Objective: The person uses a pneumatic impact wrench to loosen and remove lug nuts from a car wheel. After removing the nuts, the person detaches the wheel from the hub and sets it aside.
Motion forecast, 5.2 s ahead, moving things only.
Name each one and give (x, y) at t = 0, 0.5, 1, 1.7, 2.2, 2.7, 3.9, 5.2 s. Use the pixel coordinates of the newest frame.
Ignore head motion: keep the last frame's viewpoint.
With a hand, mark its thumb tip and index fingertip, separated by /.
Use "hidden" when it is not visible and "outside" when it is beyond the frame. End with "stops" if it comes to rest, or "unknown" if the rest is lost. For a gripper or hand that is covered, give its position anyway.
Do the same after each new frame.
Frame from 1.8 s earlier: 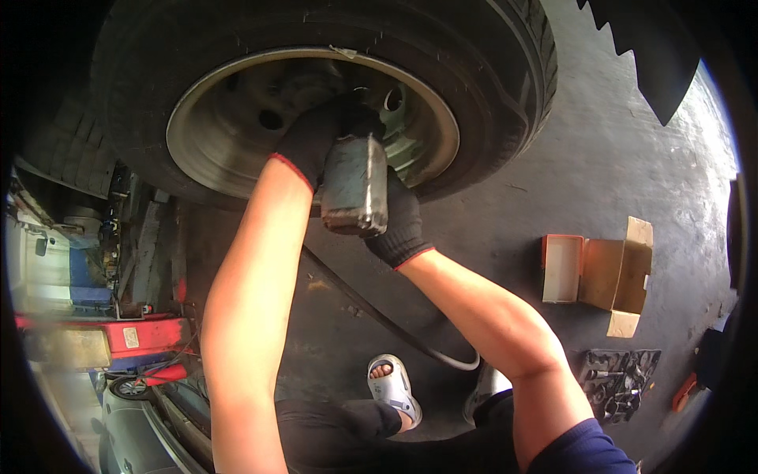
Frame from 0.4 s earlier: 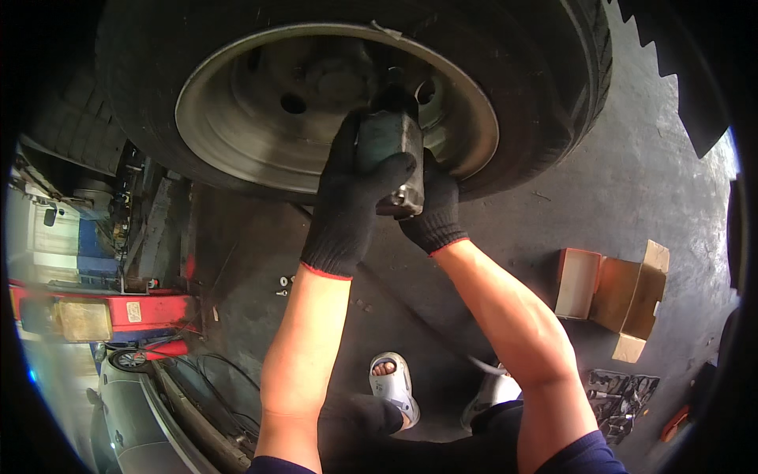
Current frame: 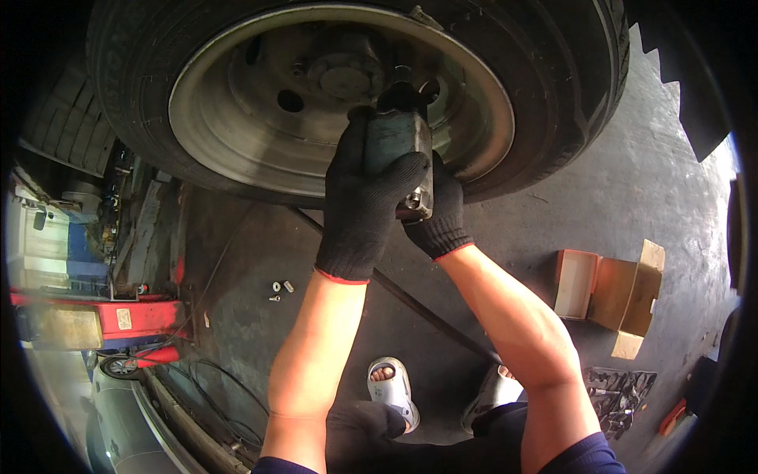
pneumatic impact wrench: (397, 152) (398, 150) (404, 143) (409, 151) (411, 163) (406, 176) (378, 184) (382, 186)
steel wheel with black tire: (343, 83) (343, 83) (343, 83) (343, 83) (343, 83) (343, 83) (338, 93) (349, 117)
left hand: (416, 160)/(383, 111) (411, 155)/(380, 111) (440, 178)/(396, 120) (434, 181)/(413, 135) (441, 202)/(415, 151) (352, 135)/(385, 123) (379, 106)/(381, 113) (401, 212)/(386, 177)
right hand: (399, 184)/(405, 163) (396, 183)/(403, 162) (379, 179)/(387, 164) (398, 183)/(396, 162) (385, 193)/(391, 165) (392, 200)/(397, 174) (343, 197)/(350, 171) (347, 218)/(350, 197)

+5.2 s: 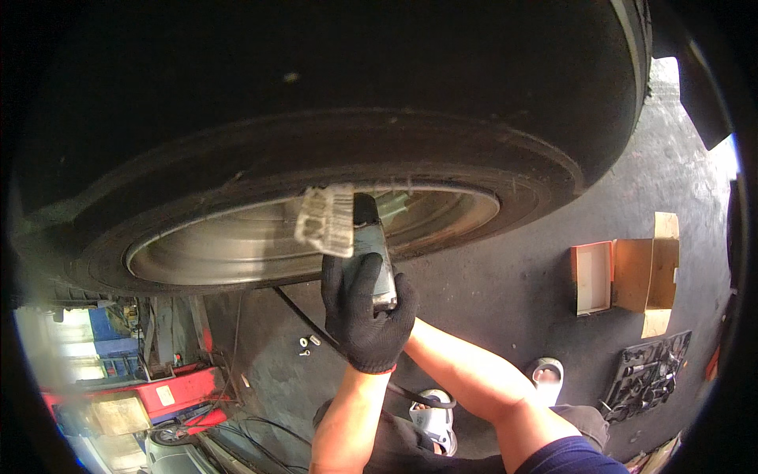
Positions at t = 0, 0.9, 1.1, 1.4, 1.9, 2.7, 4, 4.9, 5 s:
pneumatic impact wrench: (372, 255) (367, 247) (385, 241) (403, 230) (401, 230) (412, 223) (441, 314) (474, 349) (477, 352)
steel wheel with black tire: (317, 196) (304, 167) (295, 169) (306, 167) (298, 176) stops
left hand: (397, 281)/(371, 259) (347, 272)/(350, 243) (354, 261)/(373, 236) (378, 247)/(395, 225) (380, 253)/(397, 222) (401, 245)/(413, 222) (437, 344)/(443, 327) (374, 191)/(351, 167) (376, 194)/(359, 178)
right hand: (347, 290)/(346, 265) (413, 247)/(417, 232) (423, 228)/(429, 218) (440, 231)/(442, 209) (430, 227)/(428, 205) (446, 227)/(414, 176) (472, 300)/(460, 278) (499, 332)/(491, 314) (503, 334)/(495, 315)

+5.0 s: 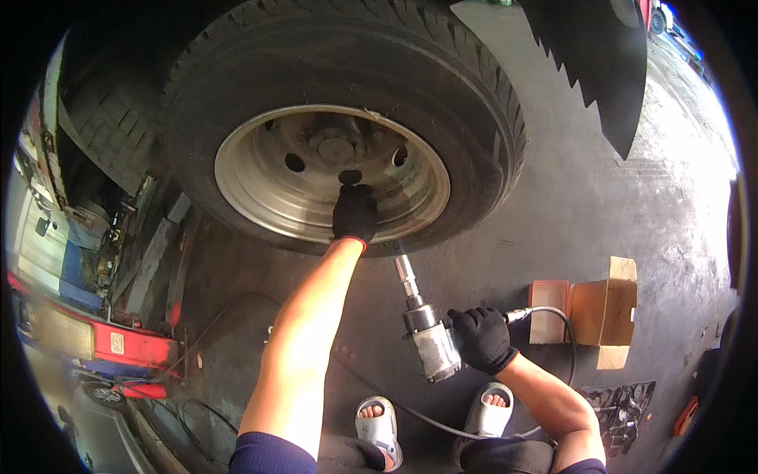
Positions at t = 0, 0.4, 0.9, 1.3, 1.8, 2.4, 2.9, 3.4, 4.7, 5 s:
pneumatic impact wrench: (432, 345) (436, 329) (428, 296) (394, 213) (337, 195) (329, 192) (338, 189) (333, 191) (347, 185) (347, 186)
silver lug nut: hidden (315, 289) (304, 311) (297, 323) (291, 336) stops
left hand: (377, 203)/(368, 189) (312, 274)/(314, 269) (304, 344)/(302, 347) (263, 306)/(264, 299) (317, 208)/(304, 184) (303, 206)/(316, 189) (312, 206)/(324, 185) (332, 207)/(334, 187) (331, 196)/(326, 178) (332, 201)/(322, 183)
right hand: (458, 333)/(453, 313) (458, 317)/(453, 294) (442, 297)/(438, 263) (415, 229)/(409, 194) (397, 205)/(376, 169) (380, 191)/(359, 159) (384, 185)/(368, 154) (375, 138)/(354, 117) (373, 160)/(346, 133) (388, 202)/(374, 164)

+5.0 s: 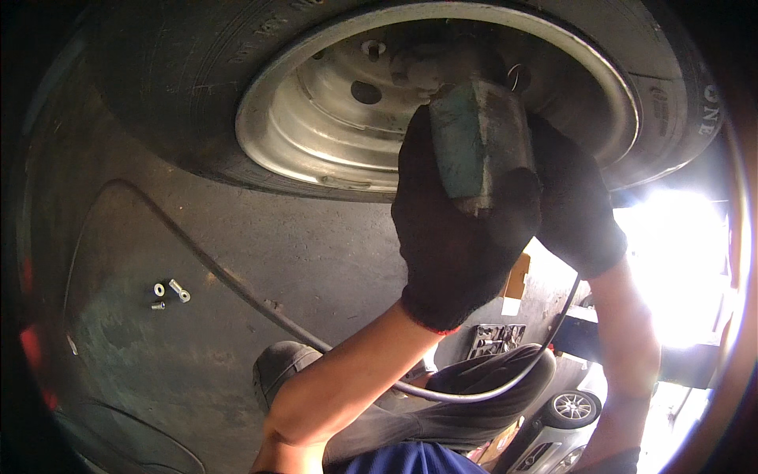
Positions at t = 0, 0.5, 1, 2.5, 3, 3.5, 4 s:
left hand: (525, 186)/(439, 111) (531, 189)/(439, 107) (528, 184)/(430, 102) (520, 179)/(431, 82) (514, 174)/(433, 91) (511, 175)/(429, 91) (524, 171)/(424, 86)
right hand: (512, 184)/(514, 133) (526, 177)/(533, 127) (533, 174)/(534, 121) (536, 170)/(535, 124) (531, 168)/(536, 120) (537, 165)/(535, 123) (541, 164)/(535, 124)

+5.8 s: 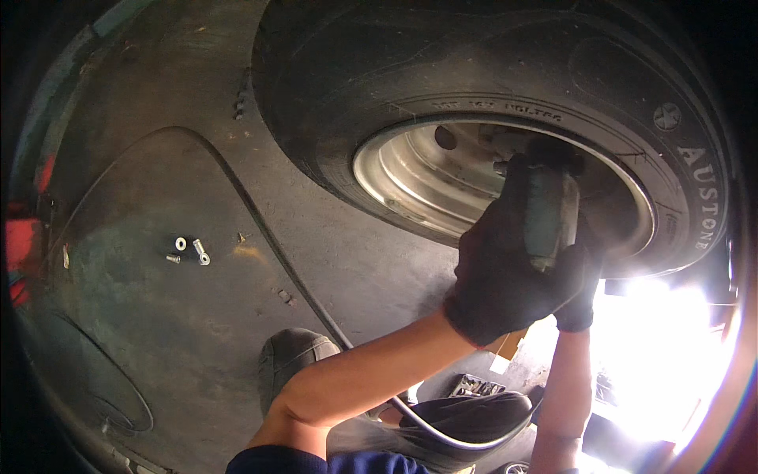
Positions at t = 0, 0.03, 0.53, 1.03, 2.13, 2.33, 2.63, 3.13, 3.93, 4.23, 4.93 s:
pneumatic impact wrench: (551, 207) (550, 207) (551, 207) (566, 198) (550, 200) (550, 206) (550, 205) (559, 199) (537, 199) (536, 198) (459, 273)
left hand: (570, 254)/(525, 148) (571, 254)/(526, 148) (580, 249)/(543, 145) (571, 242)/(542, 161) (566, 237)/(528, 154) (571, 235)/(527, 148) (570, 241)/(527, 152) (580, 234)/(576, 153) (548, 219)/(522, 149) (535, 222)/(509, 159) (480, 181)/(460, 162)
right hand: (545, 243)/(557, 215) (546, 242)/(556, 215) (556, 238)/(562, 207) (553, 234)/(560, 206) (538, 224)/(550, 193) (541, 229)/(554, 199) (534, 236)/(551, 213) (538, 219)/(539, 196) (493, 201)/(524, 171) (507, 201)/(516, 185) (461, 271)/(474, 250)

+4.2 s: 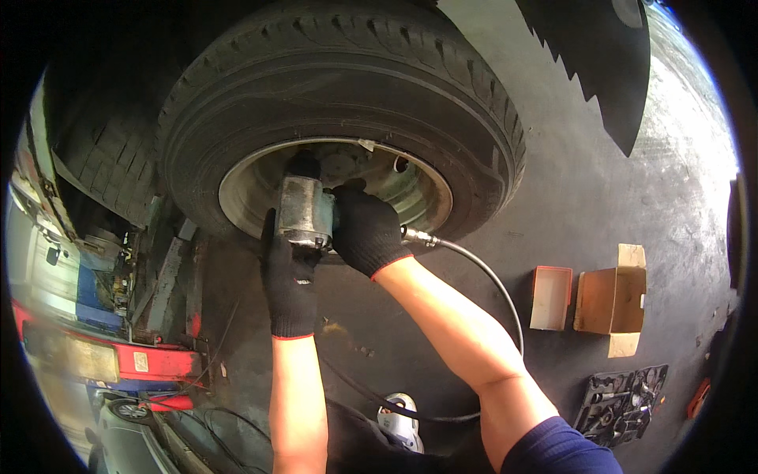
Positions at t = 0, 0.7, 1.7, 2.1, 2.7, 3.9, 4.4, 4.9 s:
pneumatic impact wrench: (307, 210) (363, 284) (414, 354) stops
steel wheel with black tire: (339, 160) (339, 160) (339, 160) (318, 174) (335, 166) (323, 167) stops
left hand: (278, 235)/(279, 210) (275, 234)/(292, 224) (290, 184)/(282, 157) (292, 163)/(294, 155) (317, 167)/(305, 146) (297, 178)/(286, 142) (294, 152)/(291, 142) (286, 166)/(280, 149)
right hand: (336, 216)/(337, 200) (384, 281)/(383, 259) (422, 341)/(416, 325) (351, 171)/(356, 155) (365, 160)/(367, 145) (388, 310)/(389, 317) (398, 313)/(400, 314) (399, 315)/(406, 313)

